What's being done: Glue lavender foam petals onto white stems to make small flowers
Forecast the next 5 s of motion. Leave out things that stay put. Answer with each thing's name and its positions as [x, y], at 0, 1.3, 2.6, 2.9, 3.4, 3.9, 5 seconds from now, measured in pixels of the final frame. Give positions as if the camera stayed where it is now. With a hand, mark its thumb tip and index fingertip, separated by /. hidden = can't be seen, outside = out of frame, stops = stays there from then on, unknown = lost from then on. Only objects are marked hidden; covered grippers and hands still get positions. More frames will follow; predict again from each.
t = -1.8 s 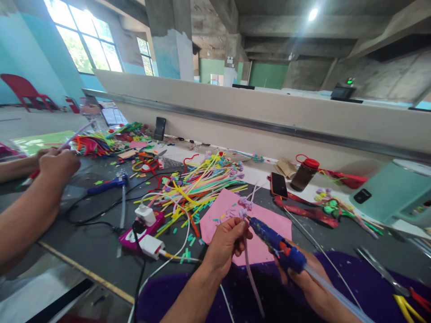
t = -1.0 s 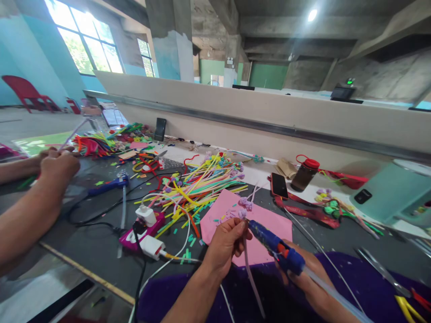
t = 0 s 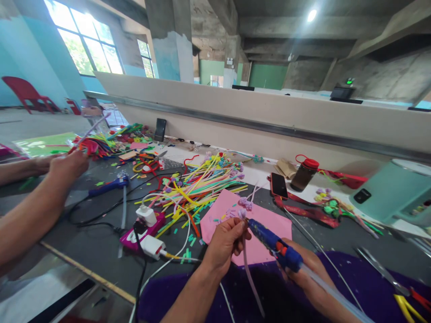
blue hot glue gun: [275, 245] [257, 233] stops
pale stem with lavender flower head: [245, 256] [257, 270] [246, 279] stops
left hand: [247, 221]/[246, 232] [266, 239]/[264, 254] [275, 260]/[275, 270] [276, 263]/[275, 272] [274, 258]/[274, 268] stops
right hand: [289, 266]/[284, 272] [277, 250]/[274, 245] [288, 254]/[285, 257] [287, 256]/[283, 258] [285, 254]/[282, 255] [286, 249]/[282, 252] [286, 254]/[285, 258]

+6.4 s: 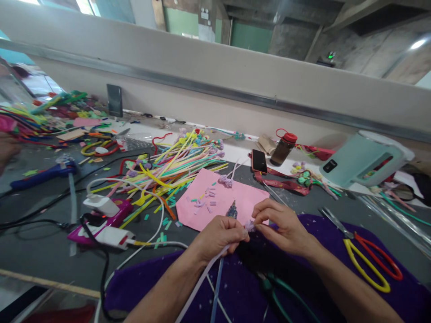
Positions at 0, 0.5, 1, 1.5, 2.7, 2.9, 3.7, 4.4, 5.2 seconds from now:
pale stem with lavender flower head: [220, 255] [215, 251] [229, 249] [235, 253] [209, 247] [208, 245] [208, 250] [221, 251] [188, 235]
left hand: [247, 234]/[248, 242] [244, 221]/[243, 230] [245, 225]/[238, 232] [251, 232]/[241, 236] [230, 209]/[231, 219] [228, 208]/[229, 215] [210, 202]/[213, 207] [217, 202]/[227, 201] [176, 189]/[178, 192]
right hand: [260, 226]/[256, 229] [267, 212]/[257, 207] [255, 223]/[249, 213] [249, 235]/[245, 212] outside unknown

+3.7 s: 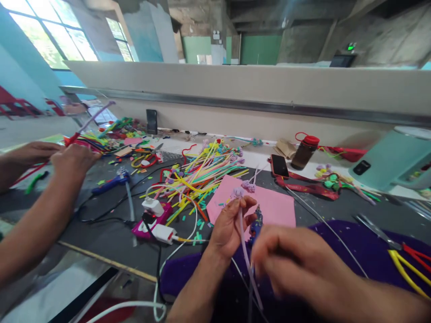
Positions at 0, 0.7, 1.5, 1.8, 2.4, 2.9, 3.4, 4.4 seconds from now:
pale stem with lavender flower head: [243, 242] [254, 244] [224, 230] [214, 237] [219, 240] [235, 247] [245, 239] [246, 239]
left hand: [241, 202]/[243, 206] [246, 202]/[255, 202] [211, 191]/[213, 193] [214, 193]/[216, 198] [218, 196]/[222, 199] [238, 204]/[242, 207] [246, 205]/[247, 209] [247, 207]/[245, 216]
right hand: [273, 287]/[262, 285] [241, 214]/[248, 228] [277, 270]/[283, 284] [259, 220]/[254, 224] [228, 209]/[226, 209] [250, 203]/[252, 205] [256, 206]/[255, 206] [253, 209]/[253, 209]

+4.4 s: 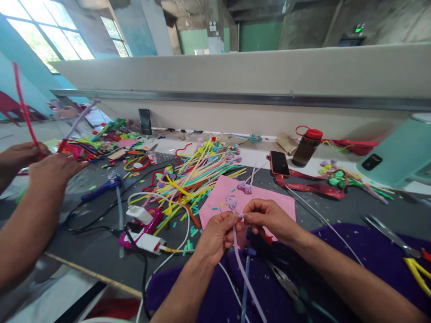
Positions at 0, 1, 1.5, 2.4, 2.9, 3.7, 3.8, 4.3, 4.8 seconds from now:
blue hot glue gun: [254, 241] [254, 241] [254, 241] [277, 214] [274, 227] [272, 227] stops
pale stem with lavender flower head: [237, 254] [234, 259] [233, 257] [224, 267] stops
left hand: [240, 216]/[238, 225] [240, 217]/[238, 229] [237, 215]/[238, 223] [219, 217]/[223, 222] [226, 222]/[227, 229] [228, 223]/[228, 233] stops
right hand: [246, 219]/[246, 218] [246, 219]/[245, 219] [252, 223]/[252, 225] [289, 233]/[269, 233] [286, 253]/[263, 252] [281, 252]/[264, 251] [280, 251]/[264, 252] [281, 253]/[266, 253] [282, 253]/[268, 256]

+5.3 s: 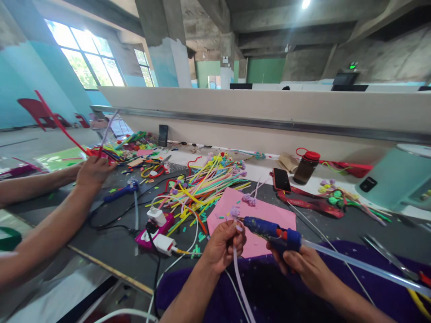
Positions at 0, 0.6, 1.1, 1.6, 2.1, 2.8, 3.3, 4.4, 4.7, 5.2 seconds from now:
blue hot glue gun: [273, 233] [265, 237] stops
pale stem with lavender flower head: [236, 261] [235, 264] [242, 266] [240, 264] [240, 261] [237, 267] [237, 269] [238, 265] [246, 260] [239, 263]
small lavender petal piece: hidden hidden [253, 237] [249, 232] [264, 214] [263, 230] [261, 232] hidden hidden hidden
left hand: [238, 225]/[238, 234] [236, 224]/[235, 234] [247, 226]/[247, 237] [248, 227]/[250, 239] [248, 230]/[255, 240] [255, 239]/[260, 253] [256, 241]/[261, 255] [254, 234]/[258, 247] [251, 228]/[256, 237] [242, 229]/[245, 246]
right hand: [282, 251]/[271, 260] [278, 248]/[273, 237] [260, 239]/[255, 231] [256, 231]/[254, 234] [269, 217]/[268, 217] [268, 231]/[266, 231] [265, 233]/[262, 233] [268, 225]/[260, 214] [263, 219]/[262, 219] [257, 236]/[258, 239]

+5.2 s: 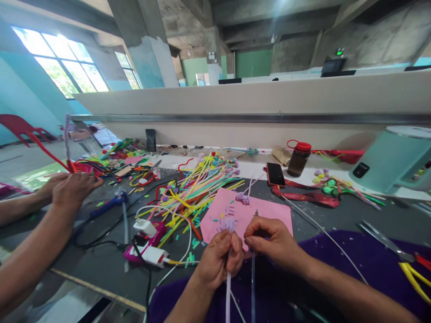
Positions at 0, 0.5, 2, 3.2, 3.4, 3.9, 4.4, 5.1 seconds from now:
pale stem with lavender flower head: [229, 274] [228, 280] [247, 264] [246, 268] [245, 268] [241, 268] [240, 268] [204, 269]
left hand: [231, 236]/[236, 254] [234, 239]/[237, 258] [239, 227]/[242, 229] [244, 232]/[243, 238] [244, 231]/[244, 240] [245, 232]/[244, 239] [245, 233]/[244, 239] [199, 223]/[200, 228]
right hand: [247, 241]/[249, 244] [247, 240]/[249, 242] [241, 245]/[245, 250] [245, 227]/[248, 231] [247, 224]/[249, 231] [245, 229]/[248, 234] [245, 230]/[248, 235] [250, 228]/[251, 231]

